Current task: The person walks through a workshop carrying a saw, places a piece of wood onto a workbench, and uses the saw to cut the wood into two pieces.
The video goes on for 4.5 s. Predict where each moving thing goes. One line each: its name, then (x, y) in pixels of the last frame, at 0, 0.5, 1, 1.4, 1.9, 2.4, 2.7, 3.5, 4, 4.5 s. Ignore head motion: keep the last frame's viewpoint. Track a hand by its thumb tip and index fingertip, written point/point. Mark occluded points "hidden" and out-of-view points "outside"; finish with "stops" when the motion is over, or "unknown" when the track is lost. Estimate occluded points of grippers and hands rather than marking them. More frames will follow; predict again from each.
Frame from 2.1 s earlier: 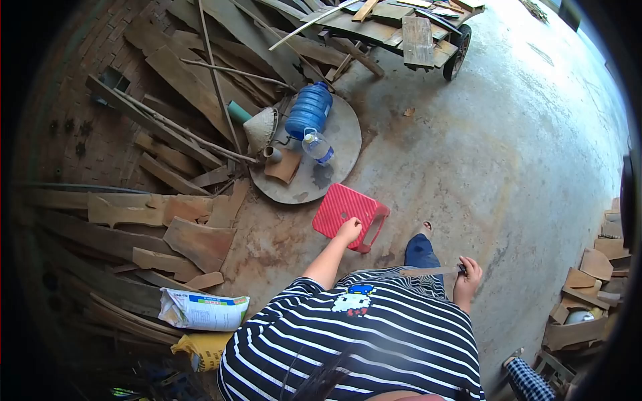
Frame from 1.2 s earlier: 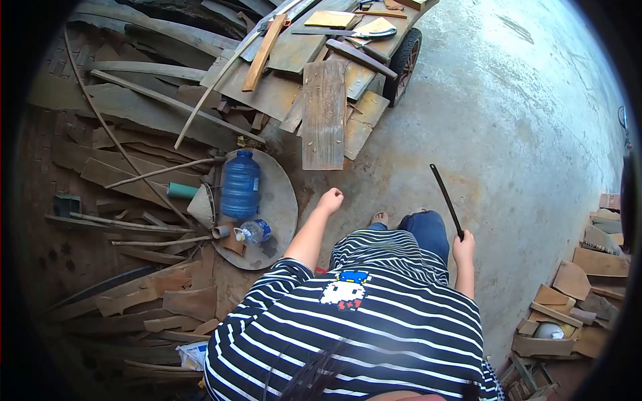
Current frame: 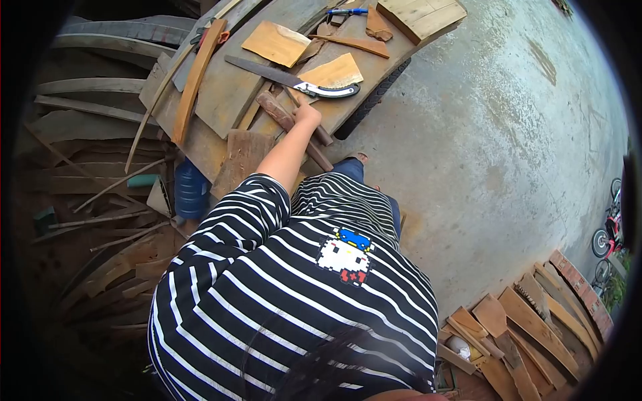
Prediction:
straight narrow saw blade with black handle: (417, 231) (416, 221) (403, 230) (410, 234) (439, 219) (482, 201) (441, 190) (359, 249) (267, 298) (254, 319)
curved pruning saw with black and white handle: (291, 80) (291, 80) (291, 82) (292, 67) (349, 104) (342, 240) (330, 294) (374, 316) (325, 338) (307, 356)
left hand: (315, 113)/(299, 99) (326, 86)/(300, 99) (319, 89)/(297, 90) (321, 83)/(299, 78) (341, 157)/(332, 143) (342, 267)/(338, 257) (344, 303)/(333, 297) (388, 319)/(386, 318) (342, 340)/(343, 339) (309, 356)/(313, 356)
right hand: (397, 238)/(392, 245) (402, 239)/(397, 245) (382, 247)/(378, 251) (379, 242)/(376, 247) (432, 236)/(430, 241) (473, 213)/(472, 219) (440, 205)/(442, 210) (373, 254)/(379, 249) (276, 301)/(279, 293) (260, 322)/(260, 319)

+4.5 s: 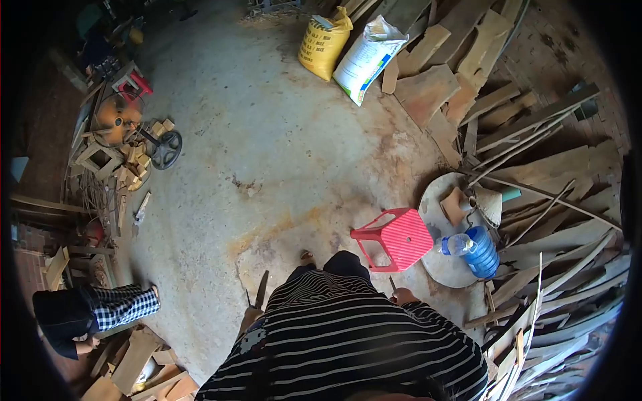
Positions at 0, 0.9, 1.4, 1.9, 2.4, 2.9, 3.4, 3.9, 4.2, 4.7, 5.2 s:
straight narrow saw blade with black handle: (392, 287) (326, 85) (332, 71) (311, 36) (295, 14) (281, 4) outside outside outside outside outside
curved pruning saw with black and white handle: (261, 294) (236, 170) (227, 101) (224, 55) (219, 34) (216, 20) (197, 30) (183, 22) (176, 18) (178, 14) (178, 12)
left hand: (267, 306)/(258, 302) (250, 175)/(243, 179) (227, 104)/(222, 110) (226, 60)/(222, 64) (229, 60)/(225, 63) (216, 22)/(213, 24) (207, 26)/(205, 30) (195, 25)/(193, 28) (177, 18)/(175, 20) (182, 13)/(180, 15) (180, 11)/(179, 12)
right hand: (389, 299)/(392, 301) (326, 103)/(328, 106) (335, 76)/(333, 76) (321, 74)/(324, 76) (290, 17)/(289, 18) (280, 4)/(283, 7) outside outside outside outside outside

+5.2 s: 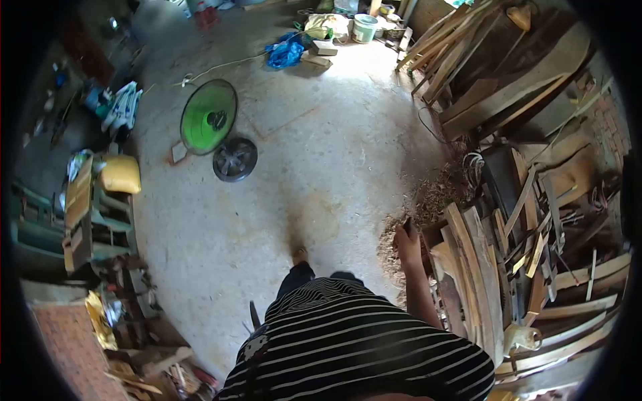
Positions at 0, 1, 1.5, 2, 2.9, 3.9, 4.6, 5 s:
straight narrow saw blade with black handle: (410, 213) (507, 98) (539, 126) (555, 173) (520, 293) (555, 224) (553, 217) (553, 217)
curved pruning saw with black and white handle: (255, 317) (330, 135) (449, 108) (553, 147) (546, 206) (533, 200) (534, 206) (531, 207)
left hand: (264, 319)/(259, 318) (319, 146)/(316, 143) (433, 106)/(435, 102) (531, 137)/(535, 139) (532, 179)/(534, 190) (526, 183)/(523, 185) (517, 184)/(517, 185) (516, 179)/(517, 181)
right hand: (396, 226)/(398, 230) (489, 129)/(490, 126) (515, 147)/(517, 148) (524, 158)/(527, 159) (495, 289)/(492, 301) (528, 229)/(529, 242) (521, 175)/(527, 188) (513, 181)/(513, 188)

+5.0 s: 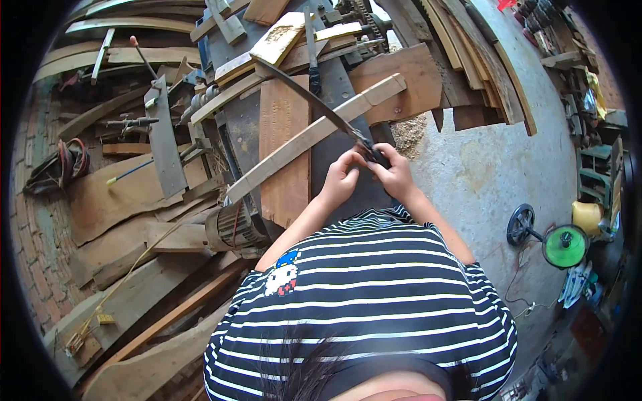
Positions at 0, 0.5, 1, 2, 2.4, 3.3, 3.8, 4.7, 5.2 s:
curved pruning saw with black and white handle: (323, 108) (404, 145) (402, 149) (372, 109) (391, 125) (407, 155) (380, 112) (402, 143) (407, 147)
left hand: (357, 168)/(361, 164) (350, 98)/(344, 109) stops
right hand: (371, 164)/(373, 152) (430, 215)/(434, 204) (429, 219)/(433, 210) (403, 161)/(407, 152) (413, 184)/(418, 179) (429, 215)/(431, 214) (406, 160)/(410, 162) (426, 202)/(430, 205) (431, 208)/(434, 215)

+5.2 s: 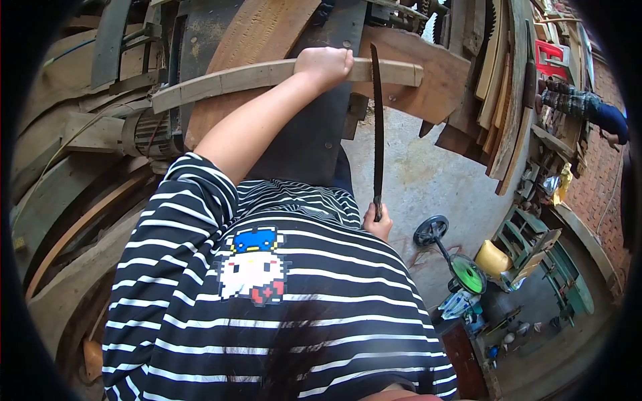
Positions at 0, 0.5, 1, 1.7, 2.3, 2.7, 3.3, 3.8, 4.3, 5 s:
curved pruning saw with black and white handle: (378, 130) (376, 89) (376, 89) (377, 94) (376, 89) (376, 84) (376, 83) (377, 89) (379, 99) (380, 99)
right hand: (371, 203)/(371, 210) (370, 158)/(369, 165) (367, 143)/(368, 153) (371, 153)/(373, 162) (370, 154)/(372, 162) (371, 152)/(371, 160) (370, 149)/(370, 157) (373, 160)/(372, 168) (374, 166)/(374, 173) (379, 163)/(382, 172)

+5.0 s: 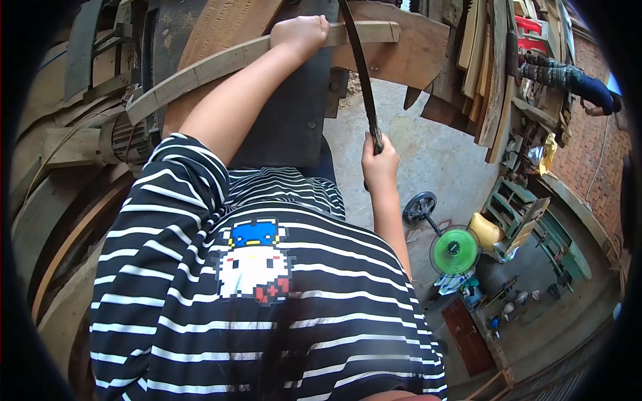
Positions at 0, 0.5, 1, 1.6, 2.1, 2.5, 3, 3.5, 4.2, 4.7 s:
curved pruning saw with black and white handle: (362, 72) (361, 83) (357, 78) (479, 97) (472, 73) (456, 97) (440, 103) (377, 58) (372, 56) (374, 86)
long curved wooden strip with pencil marks: (259, 49) (259, 55) (267, 53) (300, 44) (282, 48) (258, 40) (287, 34) (288, 34) (294, 33) (288, 33)
left hand: (324, 18)/(313, 31) (330, 33)/(318, 45) (332, 32)/(318, 41) (358, 51)/(312, 43) (334, 47)/(328, 33) (292, 43)/(289, 21) (318, 52)/(325, 23) (356, 26)/(334, 29) (350, 21)/(327, 28) (347, 19)/(326, 30)
right hand: (367, 137)/(370, 147) (362, 156)/(365, 166) (353, 147)/(365, 138) (435, 115)/(427, 106) (441, 96)/(433, 87) (421, 130)/(415, 122) (405, 142)/(401, 134) (368, 128)/(371, 124) (365, 127)/(368, 125) (367, 157)/(368, 155)

